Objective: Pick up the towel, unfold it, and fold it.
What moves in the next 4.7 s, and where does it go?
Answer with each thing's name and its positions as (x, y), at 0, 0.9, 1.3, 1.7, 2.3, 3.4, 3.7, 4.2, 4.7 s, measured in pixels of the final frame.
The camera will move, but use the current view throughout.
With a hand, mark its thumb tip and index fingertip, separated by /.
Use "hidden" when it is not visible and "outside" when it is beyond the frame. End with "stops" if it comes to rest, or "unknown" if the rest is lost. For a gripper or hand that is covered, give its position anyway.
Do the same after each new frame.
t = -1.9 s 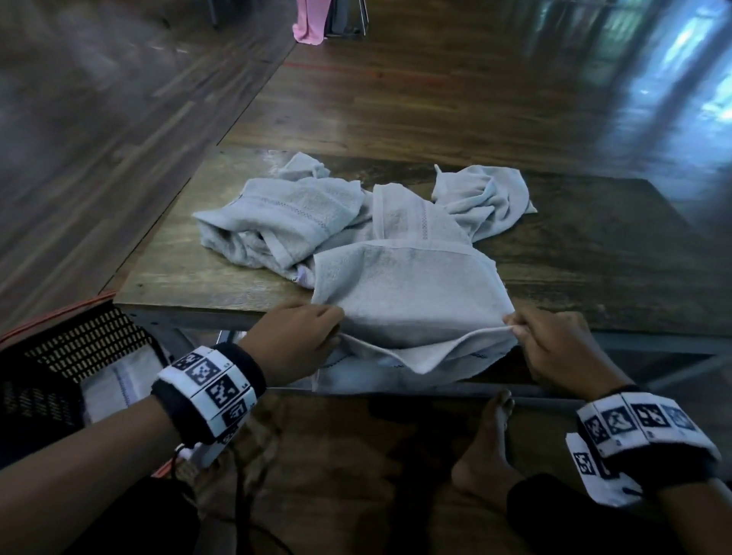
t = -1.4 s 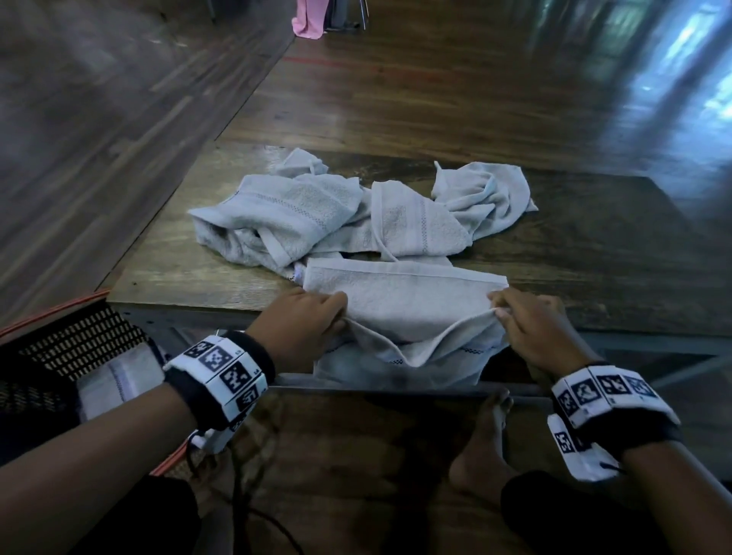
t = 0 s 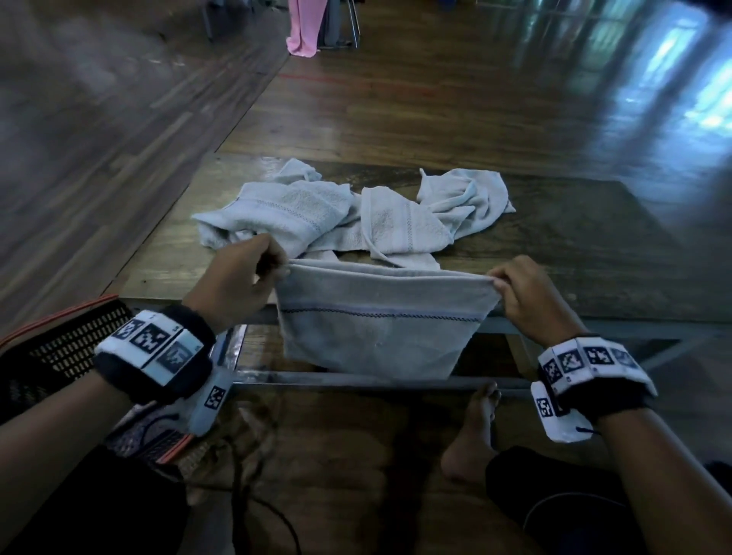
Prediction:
white towel with checkered stripe: (384, 318) (383, 389) (368, 373) (375, 389) (404, 223) (388, 278) (397, 296) stops
left hand: (282, 271)/(281, 267) (227, 316)/(230, 313) (208, 295)/(219, 294) (214, 324)/(229, 305) (224, 79)/(225, 73) (297, 296)/(298, 291) (308, 318)/(309, 310) (312, 262)/(309, 254) (315, 256)/(312, 255)
right hand: (496, 281)/(490, 278) (556, 308)/(547, 316) (541, 316)/(534, 310) (550, 320)/(549, 316) (619, 100)/(606, 93) (480, 282)/(472, 281) (500, 306)/(492, 303) (497, 260)/(491, 260) (482, 265)/(478, 266)

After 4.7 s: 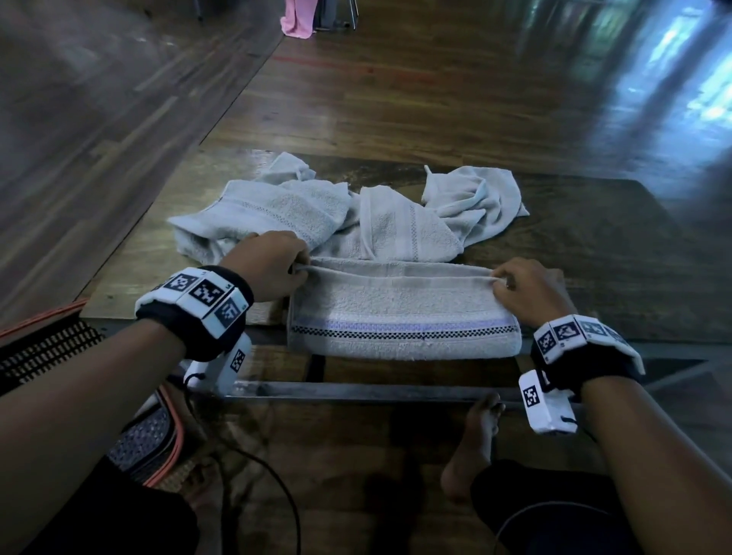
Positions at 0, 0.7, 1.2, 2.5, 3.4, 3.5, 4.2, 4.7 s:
white towel with checkered stripe: (403, 309) (407, 254) (389, 276) (379, 271) (361, 273) (378, 260) (285, 226) (359, 251)
left hand: (308, 269)/(304, 268) (265, 206)/(278, 195) (277, 348)/(285, 316) (324, 265)/(322, 231) (286, 301)/(261, 315) (288, 301)/(263, 314) (238, 249)/(212, 254) (323, 278)/(315, 272)
right hand: (495, 279)/(491, 278) (566, 228)/(558, 208) (500, 331)/(490, 315) (402, 293)/(398, 259) (328, 218)/(317, 202) (308, 224)/(296, 201) (275, 153)/(274, 145) (379, 200)/(372, 191)

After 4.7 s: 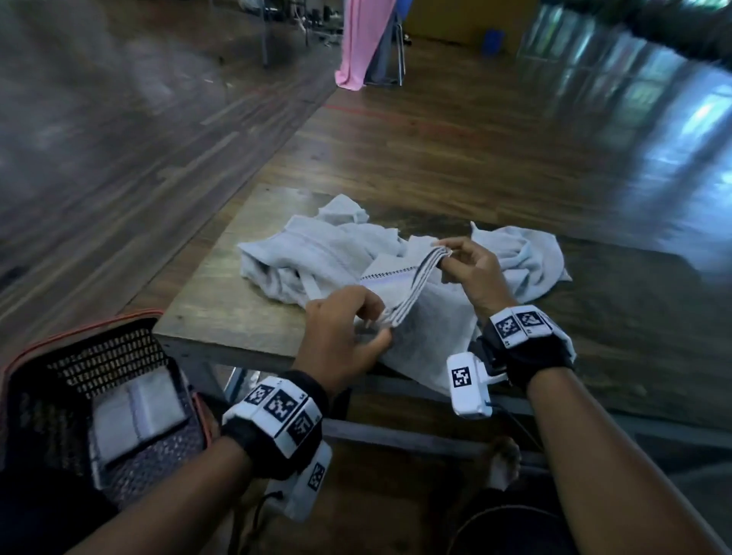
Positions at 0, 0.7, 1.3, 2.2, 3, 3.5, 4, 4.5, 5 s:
white towel with checkered stripe: (417, 303) (423, 320) (425, 321) (422, 324) (433, 357) stops
left hand: (386, 328)/(379, 321) (442, 392)/(446, 380) (462, 389)/(459, 381) (429, 295)/(407, 294) (400, 312)/(391, 324) (398, 309)/(402, 304) (394, 307)/(396, 305) (422, 315)/(428, 307) (402, 334)/(395, 306)
right hand: (437, 256)/(432, 248) (476, 303)/(476, 298) (471, 301)/(472, 307) (449, 328)/(450, 295) (478, 315)/(474, 318) (472, 320)/(476, 315) (474, 315)/(479, 315) (464, 323)/(463, 319) (479, 343)/(495, 311)

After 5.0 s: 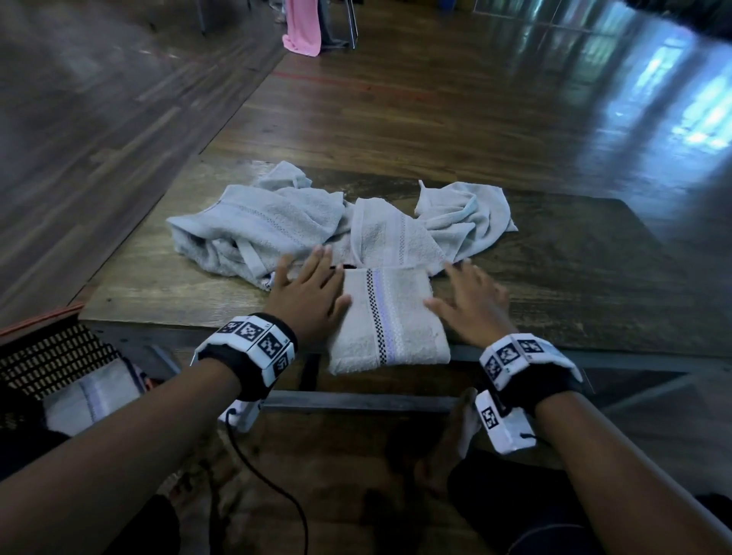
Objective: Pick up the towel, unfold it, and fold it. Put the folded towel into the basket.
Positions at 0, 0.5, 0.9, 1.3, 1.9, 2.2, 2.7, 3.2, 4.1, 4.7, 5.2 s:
white towel with checkered stripe: (387, 318) (385, 320) (392, 317) (376, 370) outside outside (42, 472) (93, 398) (95, 399) (86, 404) (86, 404)
left hand: (348, 295)/(341, 268) (341, 308)/(318, 318) (355, 301)/(344, 315) (330, 362)/(338, 363) outside outside outside (47, 416)/(53, 416) (70, 401)/(51, 389) outside outside
right hand: (426, 297)/(442, 265) (424, 304)/(447, 330) (423, 308)/(437, 323) (432, 372)/(425, 346) (247, 522)/(233, 508) outside/(28, 539) (90, 433)/(85, 436) (116, 374)/(117, 370) (107, 388)/(109, 361) outside/(4, 361) outside/(55, 123)

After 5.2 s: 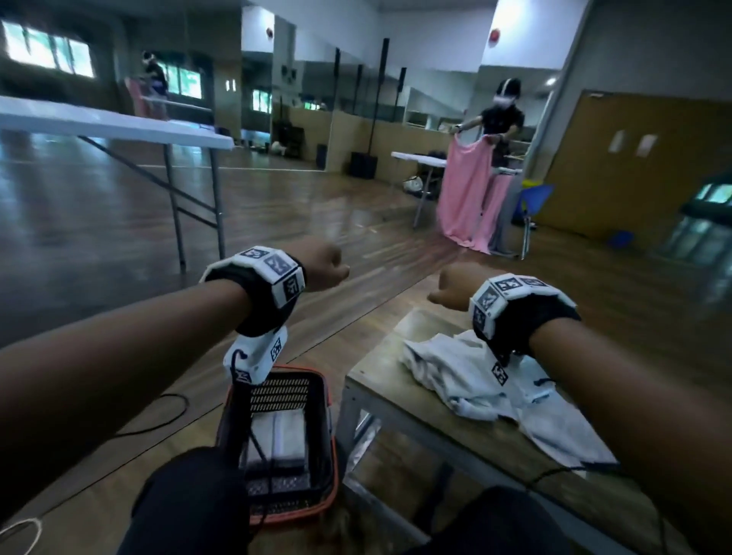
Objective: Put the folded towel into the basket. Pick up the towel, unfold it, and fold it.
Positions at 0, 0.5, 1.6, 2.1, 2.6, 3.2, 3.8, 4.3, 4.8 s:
white towel with checkered stripe: (452, 372) (452, 372) (534, 357) (604, 281) (671, 227) (627, 260) (575, 327) (507, 461) (503, 472)
left hand: (347, 266)/(329, 272) (434, 348)/(433, 341) (533, 297)/(513, 303) (580, 101)/(574, 101) outside (596, 11)/(588, 15) (517, 185)/(512, 185) (421, 431)/(428, 424) (445, 410)/(450, 411)
right hand: (426, 295)/(448, 302) (489, 373)/(502, 384) (651, 362)/(642, 354) outside outside outside outside (612, 509)/(612, 505) (597, 513)/(595, 502)

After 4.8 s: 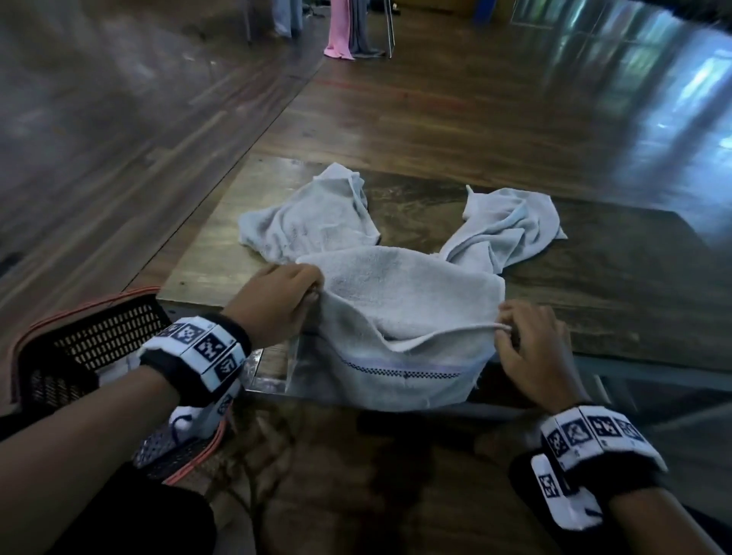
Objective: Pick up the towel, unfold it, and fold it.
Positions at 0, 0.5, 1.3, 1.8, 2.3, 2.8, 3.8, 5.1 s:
white towel with checkered stripe: (400, 326) (397, 322) (398, 333) (404, 345) (419, 362) (448, 355) (411, 315) (369, 333)
left hand: (309, 294)/(316, 292) (319, 325)/(325, 322) (328, 293)/(325, 292) (338, 312)/(336, 309) (341, 333)/(341, 328) (354, 351)/(368, 331) (324, 244)/(327, 237) (267, 301)/(262, 290)
right hand: (499, 335)/(497, 325) (469, 348)/(461, 343) (463, 325)/(466, 322) (493, 341)/(494, 336) (507, 344)/(503, 343) (517, 308)/(513, 306) (535, 284)/(535, 287) (458, 298)/(455, 295)

